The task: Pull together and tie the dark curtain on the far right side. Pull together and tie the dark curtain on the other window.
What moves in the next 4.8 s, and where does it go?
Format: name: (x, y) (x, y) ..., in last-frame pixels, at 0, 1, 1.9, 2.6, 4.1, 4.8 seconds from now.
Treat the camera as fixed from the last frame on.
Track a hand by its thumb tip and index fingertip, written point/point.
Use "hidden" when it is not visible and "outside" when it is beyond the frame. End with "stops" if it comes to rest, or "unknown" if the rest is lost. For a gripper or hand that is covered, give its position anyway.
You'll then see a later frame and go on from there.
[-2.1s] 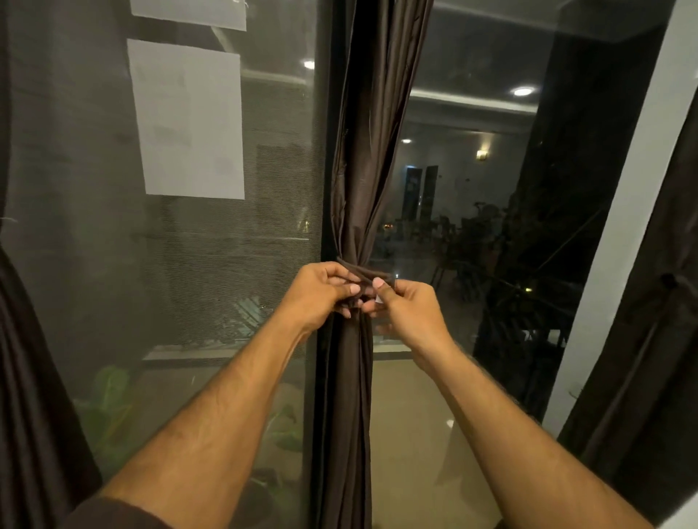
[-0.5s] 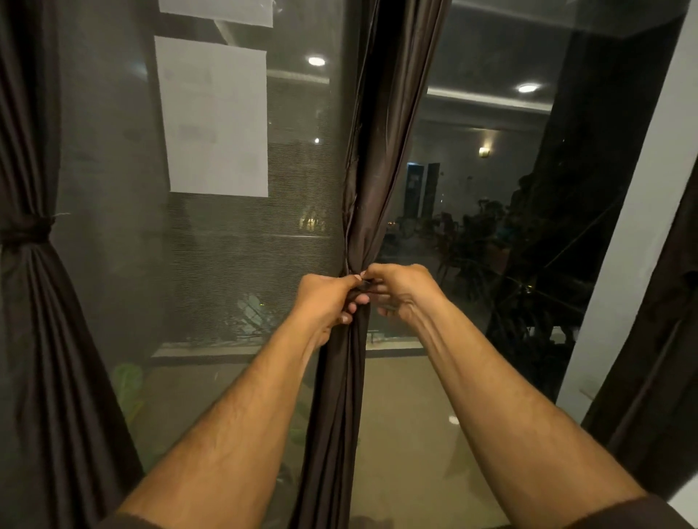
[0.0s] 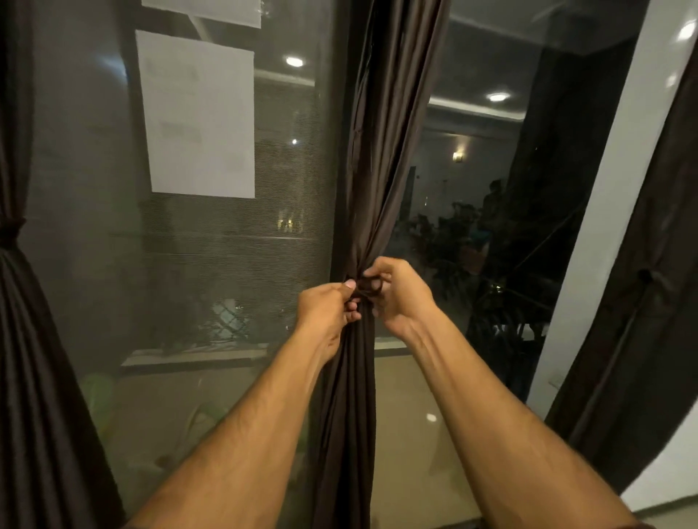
dark brown curtain: (362, 260) (386, 270) (393, 268) (443, 238) stops
dark brown curtain: (643, 305) (643, 305) (643, 305) (643, 305) outside outside
left hand: (353, 285)/(356, 289) (385, 297)/(396, 300) (379, 297)/(377, 301) (624, 310)/(616, 317) outside outside
right hand: (369, 279)/(370, 279) (383, 294)/(389, 299) (423, 271)/(427, 277) (639, 298)/(641, 303) outside (695, 50)/(693, 12)

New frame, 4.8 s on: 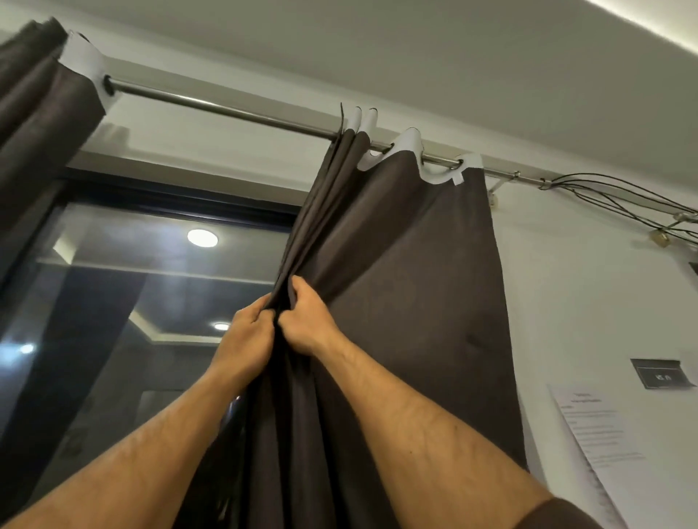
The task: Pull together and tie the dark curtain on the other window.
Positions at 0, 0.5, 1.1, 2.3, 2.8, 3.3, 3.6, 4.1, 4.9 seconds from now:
dark brown curtain: (371, 338) (301, 321) (303, 333) outside outside outside outside outside outside
left hand: (273, 310)/(297, 292) (185, 348)/(190, 321) (239, 339)/(250, 317) outside outside outside outside outside outside
right hand: (287, 320)/(285, 288) (204, 287)/(196, 309) (333, 336)/(371, 355) (151, 454)/(117, 485) outside outside outside outside outside

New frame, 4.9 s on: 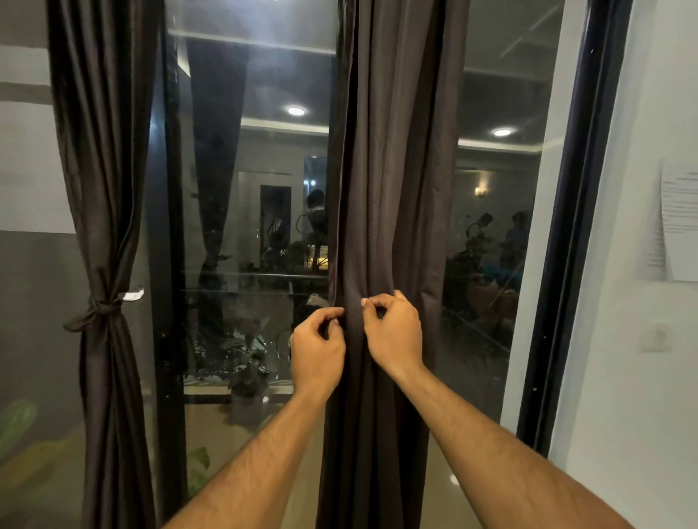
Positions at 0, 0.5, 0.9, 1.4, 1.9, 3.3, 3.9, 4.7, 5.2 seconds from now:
dark brown curtain: (382, 273) (369, 285) (367, 289) (372, 294) (385, 291) (362, 292) (371, 290) (373, 291) (367, 286)
left hand: (335, 321)/(344, 309) (325, 324)/(329, 311) (341, 326)/(345, 312) (342, 325)/(351, 315) (359, 330)/(365, 315) (366, 321)/(363, 308) (372, 335)/(377, 321) (367, 319)/(364, 290) (393, 296)/(388, 298)
right hand: (366, 299)/(361, 304) (378, 318)/(399, 299) (369, 315)/(366, 320) (391, 322)/(393, 307) (363, 315)/(352, 317) (358, 320)/(357, 310) (365, 290)/(370, 310) (369, 303)/(357, 295) (367, 315)/(352, 301)

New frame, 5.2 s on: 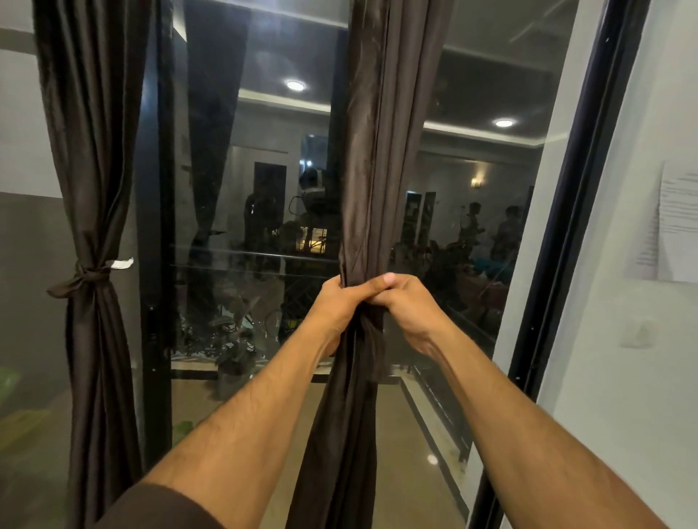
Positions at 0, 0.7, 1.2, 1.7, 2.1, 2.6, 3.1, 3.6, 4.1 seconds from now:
dark brown curtain: (365, 267) (350, 276) (344, 293) (353, 299) (358, 296) (356, 292) (352, 292) (346, 297) (340, 296)
left hand: (391, 278)/(385, 280) (363, 279)/(361, 285) (328, 299)/(323, 305) (344, 306)/(347, 315) (364, 307)/(359, 318) (357, 334)/(357, 324) (340, 319)/(349, 322) (338, 321)/(343, 328) (345, 325)/(345, 332)
right hand: (364, 297)/(349, 282) (373, 294)/(371, 298) (359, 310)/(365, 305) (355, 318)/(344, 312) (345, 332)/(341, 329) (367, 312)/(355, 322) (368, 317)/(364, 318) (355, 321)/(353, 322) (341, 306)/(345, 312)

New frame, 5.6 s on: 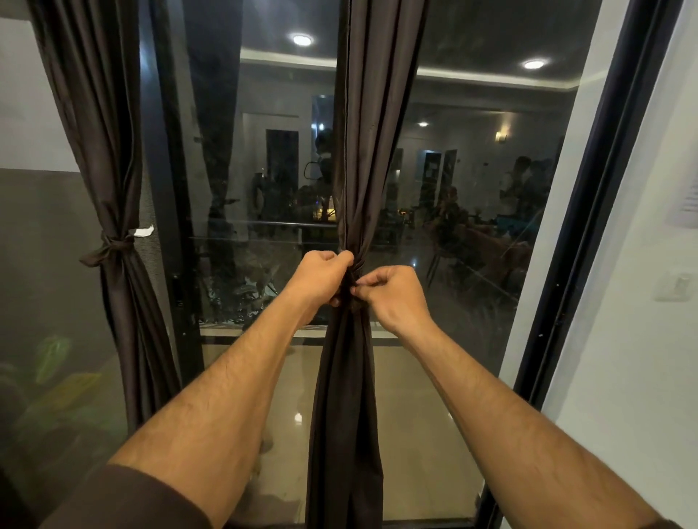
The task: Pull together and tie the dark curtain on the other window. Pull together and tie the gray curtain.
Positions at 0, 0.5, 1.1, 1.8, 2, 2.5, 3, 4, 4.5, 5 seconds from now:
dark brown curtain: (354, 253) (353, 254) (346, 253) (356, 254) (365, 260) (435, 256) hidden hidden hidden hidden
left hand: (351, 259)/(355, 271) (354, 274)/(348, 285) (345, 272)/(346, 281) (326, 272)/(333, 271) (332, 273)/(338, 271) (495, 277)/(490, 279) outside outside outside outside
right hand: (353, 287)/(353, 290) (353, 265)/(368, 256) (352, 272)/(359, 275) (385, 262)/(384, 269) (396, 266)/(394, 273) (505, 294)/(502, 304) outside outside outside outside

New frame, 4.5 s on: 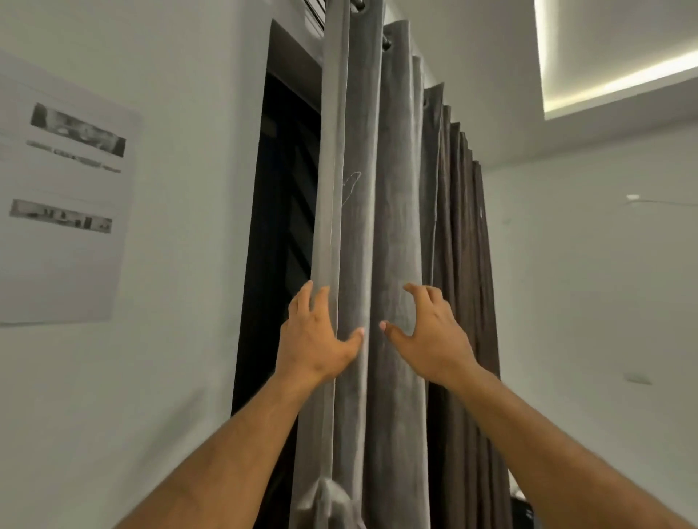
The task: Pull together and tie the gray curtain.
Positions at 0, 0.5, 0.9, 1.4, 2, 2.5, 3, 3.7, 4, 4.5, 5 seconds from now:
gray curtain: (369, 305) (387, 268) (389, 255) (395, 246) (377, 225) (360, 233) (345, 214) (333, 215) (363, 220) (365, 187) (386, 201)
left hand: (364, 328)/(324, 283) (354, 279)/(330, 234) (336, 258)/(336, 219) (321, 231)/(321, 201) (293, 233)/(302, 185) (282, 248)/(281, 222) (323, 231)/(322, 190) (311, 225)/(324, 192) (361, 236)/(353, 189) (353, 139)/(346, 102) (396, 151)/(409, 140)
right hand: (380, 320)/(405, 278) (390, 276)/(417, 248) (394, 266)/(410, 252) (350, 241)/(346, 240) (283, 190)/(261, 181) (365, 205)/(386, 211) (337, 205)/(336, 179) (314, 215)/(319, 185) (350, 217)/(355, 197) (353, 224)/(364, 190) (366, 232)/(386, 197)

